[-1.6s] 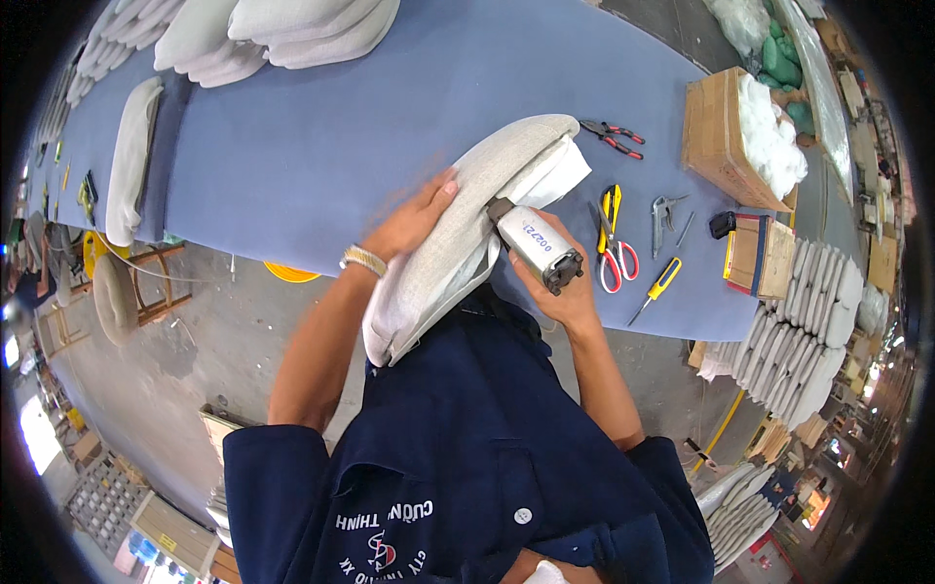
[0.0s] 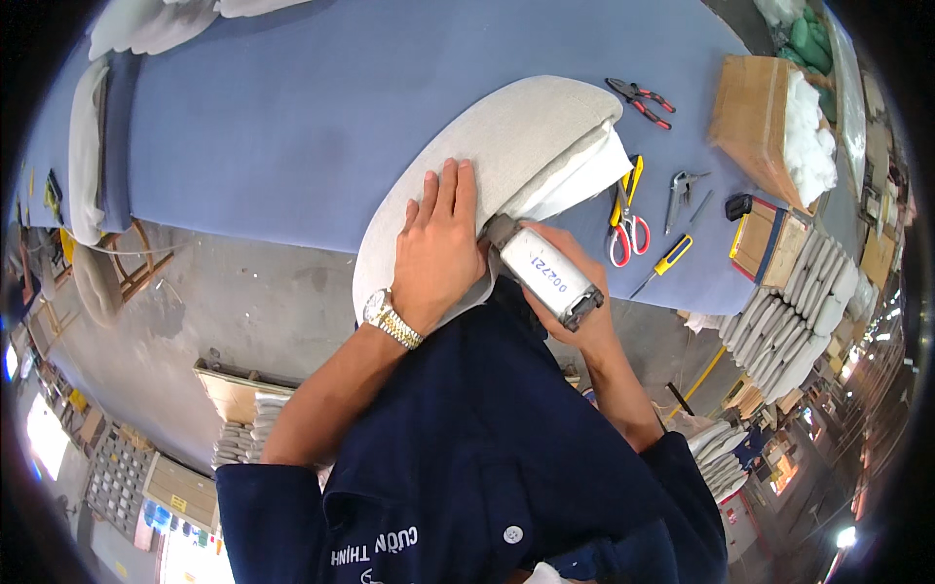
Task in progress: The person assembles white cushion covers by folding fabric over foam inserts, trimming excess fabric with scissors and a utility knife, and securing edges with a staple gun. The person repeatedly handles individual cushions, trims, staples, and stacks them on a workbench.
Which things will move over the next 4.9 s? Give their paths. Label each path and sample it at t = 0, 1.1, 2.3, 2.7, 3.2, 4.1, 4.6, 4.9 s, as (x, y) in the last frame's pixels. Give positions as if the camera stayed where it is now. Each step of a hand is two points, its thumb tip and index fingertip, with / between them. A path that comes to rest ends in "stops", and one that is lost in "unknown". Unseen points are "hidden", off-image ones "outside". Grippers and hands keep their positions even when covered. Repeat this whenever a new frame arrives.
light grey fabric cushion: (482, 182) (463, 199) (480, 188) (482, 190) (477, 191) stops
silver pneumatic staple gun: (544, 272) (541, 269) (528, 286) (521, 299) (511, 308) (509, 290) (500, 310) (499, 304)
left hand: (472, 240)/(461, 164) (425, 179)/(425, 147) (458, 258)/(445, 178) (460, 261)/(450, 183) (454, 261)/(445, 176) (442, 247)/(430, 185) (442, 273)/(419, 199) (441, 273)/(422, 200)
right hand: (524, 287)/(526, 229) (519, 282)/(524, 236) (511, 294)/(510, 243) (505, 304)/(505, 254) (494, 320)/(498, 260) (490, 300)/(496, 251) (488, 312)/(491, 267) (485, 311)/(483, 259)

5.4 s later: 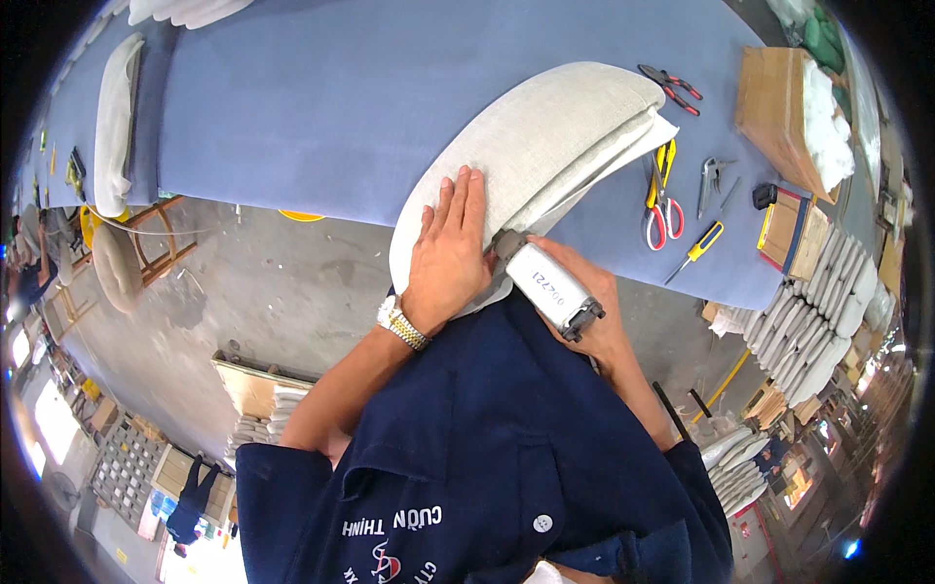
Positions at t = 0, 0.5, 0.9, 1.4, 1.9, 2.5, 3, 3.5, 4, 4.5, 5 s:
light grey fabric cushion: (519, 164) (518, 161) (513, 159) (485, 156) (483, 158) (495, 154) (490, 151) (492, 154) (477, 161) (489, 159) (490, 163)
silver pneumatic staple gun: (548, 285) (537, 294) (536, 279) (518, 268) (518, 281) (473, 263) (451, 276) (451, 278) (464, 283) (456, 276) (443, 287)
left hand: (484, 248)/(473, 171) (477, 247)/(473, 170) (477, 229)/(483, 161) (474, 204)/(489, 144) (476, 231)/(510, 157) (429, 204)/(444, 141) (408, 225)/(427, 141) (409, 229)/(428, 144) (424, 232)/(444, 154) (416, 235)/(421, 151) (408, 244)/(416, 160)
right hand: (532, 291)/(534, 238) (523, 302)/(527, 246) (518, 289)/(521, 239) (488, 271)/(506, 228) (486, 282)/(505, 238) (453, 265)/(479, 213) (433, 284)/(462, 225) (429, 283)/(459, 225) (445, 284)/(463, 234) (436, 278)/(462, 231) (423, 292)/(449, 240)

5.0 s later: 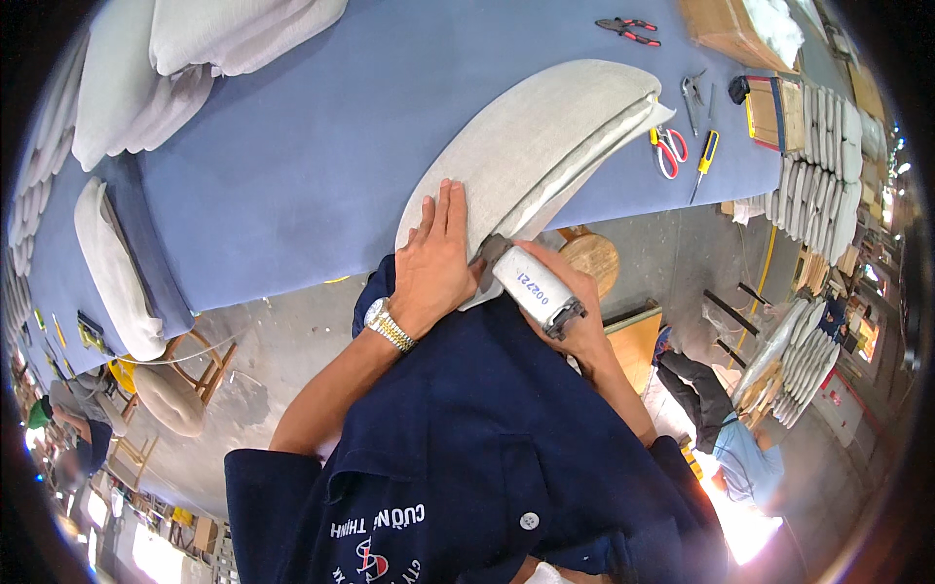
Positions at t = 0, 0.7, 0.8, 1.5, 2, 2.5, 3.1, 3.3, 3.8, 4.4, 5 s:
light grey fabric cushion: (519, 161) (511, 159) (512, 155) (509, 163) (504, 156) (506, 161) (503, 172) (507, 172) (510, 164) (508, 166) (527, 155)
silver pneumatic staple gun: (532, 285) (520, 287) (519, 282) (509, 290) (504, 291) (498, 311) (496, 308) (502, 313) (499, 313) (502, 315) (543, 317)
left hand: (475, 259)/(452, 183) (464, 256)/(453, 177) (469, 257)/(457, 173) (454, 257)/(430, 182) (456, 262)/(431, 189) (442, 269)/(429, 192) (451, 275)/(425, 203) (453, 273)/(430, 204) (447, 279)/(433, 210) stops
right hand: (516, 296)/(519, 243) (511, 298)/(508, 245) (510, 294)/(507, 241) (497, 296)/(501, 241) (493, 301)/(494, 245) (488, 317)/(489, 261) (488, 311)/(489, 256) (494, 312)/(493, 262) (488, 313)/(483, 262) (493, 317)/(487, 264) (535, 324)/(523, 265)

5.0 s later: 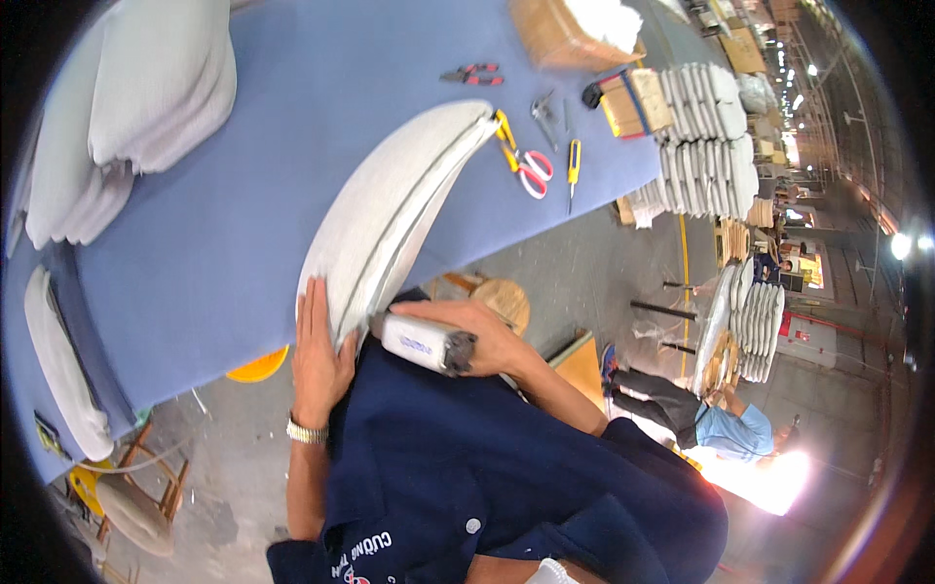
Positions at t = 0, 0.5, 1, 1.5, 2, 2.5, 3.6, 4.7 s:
light grey fabric cushion: (387, 212) (356, 216) (366, 208) (315, 222) (307, 211) (340, 183) (373, 168) (307, 201)
silver pneumatic staple gun: (424, 343) (495, 204) (475, 180) stops
yellow utility knife: (505, 137) (505, 137) (505, 137) (505, 137) (505, 137) (499, 136) (441, 139) (389, 184)
left hand: (346, 335)/(317, 280) (325, 337)/(295, 295) (330, 273)/(302, 240) (150, 304)/(121, 258) (302, 250)/(312, 236) (315, 242)/(289, 233) (347, 218)/(337, 225) (359, 220)/(303, 212)
right hand: (430, 359)/(400, 306) (452, 214)/(458, 175) (421, 150)/(409, 111) (468, 234)/(462, 181) (416, 288)/(387, 235) (490, 135)/(498, 120) (413, 145)/(408, 140) (360, 185)/(342, 167)

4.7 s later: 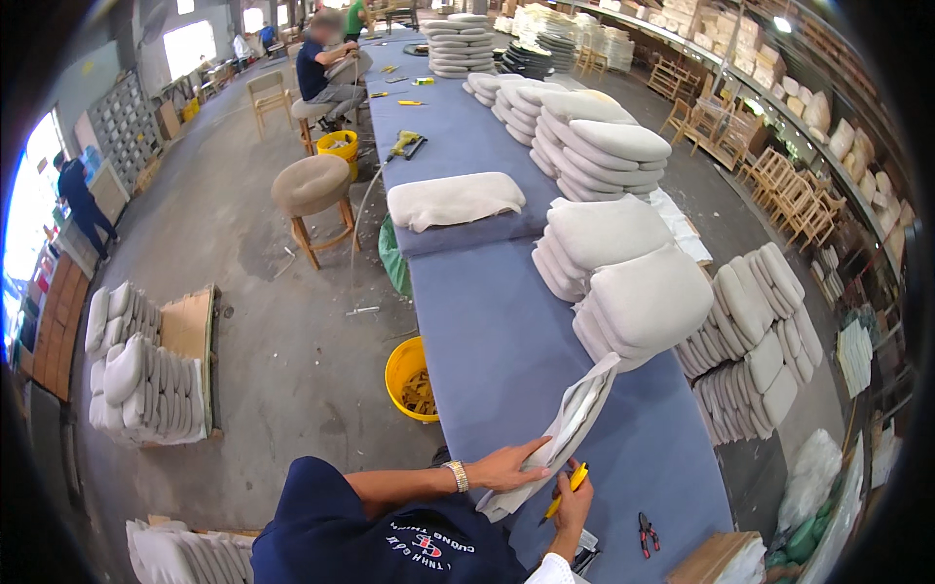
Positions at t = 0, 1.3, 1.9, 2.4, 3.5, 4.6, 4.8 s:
yellow utility knife: (567, 491) (643, 400) (626, 398) (620, 399) (592, 470) (562, 529) (564, 530)
thin white fabric strip: hidden (597, 364) (598, 364) (599, 361) (607, 382) (583, 442) (579, 449)
left hand: (549, 471)/(548, 434) (605, 374)/(594, 375) (601, 372)/(593, 378) (603, 369)/(594, 374) (628, 360)/(620, 361) (556, 471)/(551, 451) (559, 470)/(554, 456)
right hand: (563, 472)/(574, 458) (635, 392)/(642, 383) (615, 390)/(622, 378) (612, 390)/(619, 379) (579, 457)/(591, 448) (547, 515)/(561, 505) (549, 515)/(564, 505)

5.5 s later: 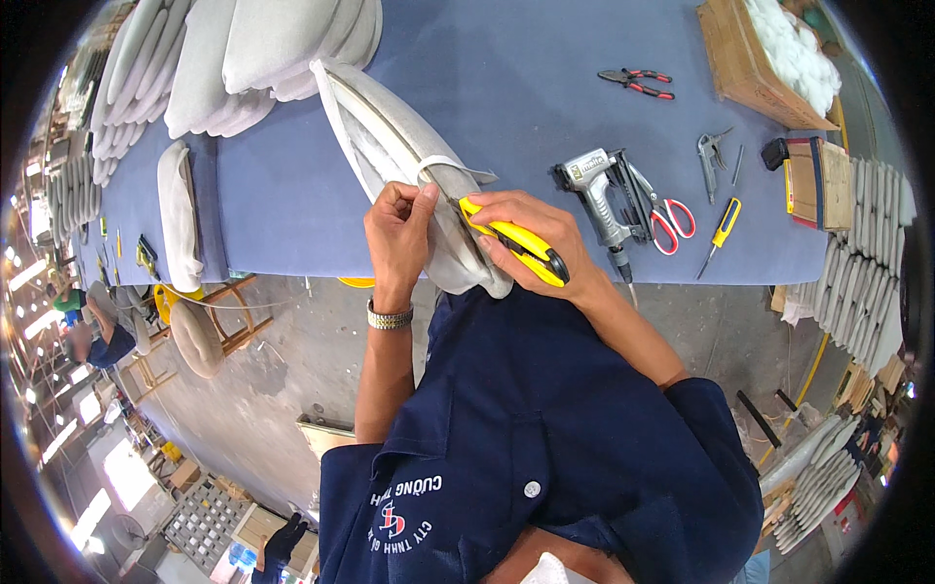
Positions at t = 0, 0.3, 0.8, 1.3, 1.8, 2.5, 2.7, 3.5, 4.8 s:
light grey fabric cushion: (402, 168) (401, 167) (402, 163) (405, 162) (412, 150) (441, 155) (443, 152) (437, 157) (455, 168)
yellow utility knife: (516, 242) (533, 269) (550, 293) (558, 307) (659, 208) (658, 130) stops
thin white fabric strip: (431, 164) (434, 163) (450, 162) (472, 185) (470, 143) (387, 125) (246, 264) (349, 298) hidden
left hand: (429, 186)/(428, 202) (434, 184)/(432, 198) (461, 180)/(453, 193) (472, 187)/(465, 200) (476, 139)/(470, 151) (361, 126)/(370, 137) (244, 295)/(249, 298) (331, 303)/(338, 302) (372, 157)/(402, 145)
right hand: (489, 242)/(478, 221) (505, 262)/(498, 248) (523, 288)/(517, 272) (532, 302)/(525, 287) (634, 203)/(634, 191) (491, 210)/(485, 140) (503, 202)/(490, 133) (510, 198)/(502, 122) (510, 221)/(502, 141)

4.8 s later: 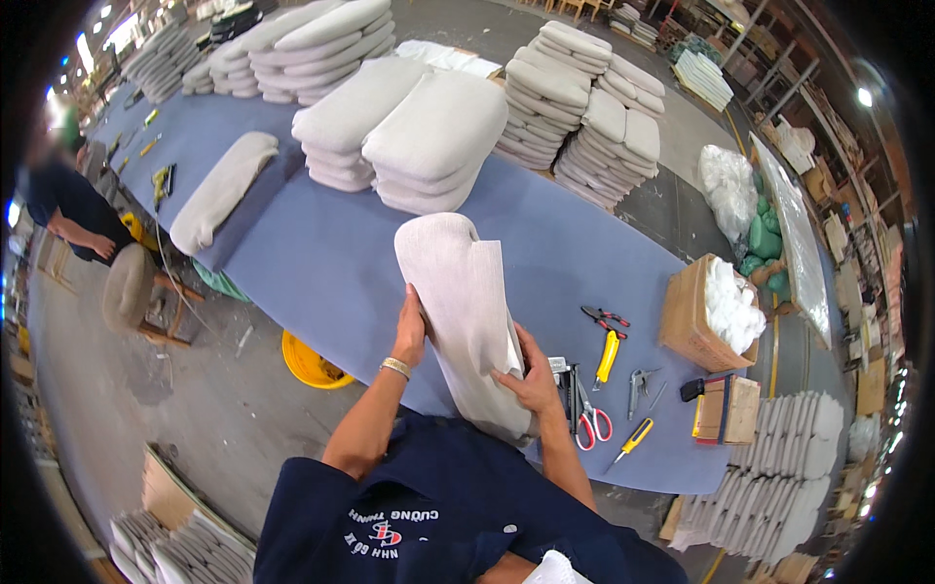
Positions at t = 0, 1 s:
light grey fabric cushion: (465, 324) (452, 388)
left hand: (410, 282)/(426, 289) (472, 340)/(471, 336)
right hand: (491, 375)/(510, 321) (515, 329)/(517, 327)

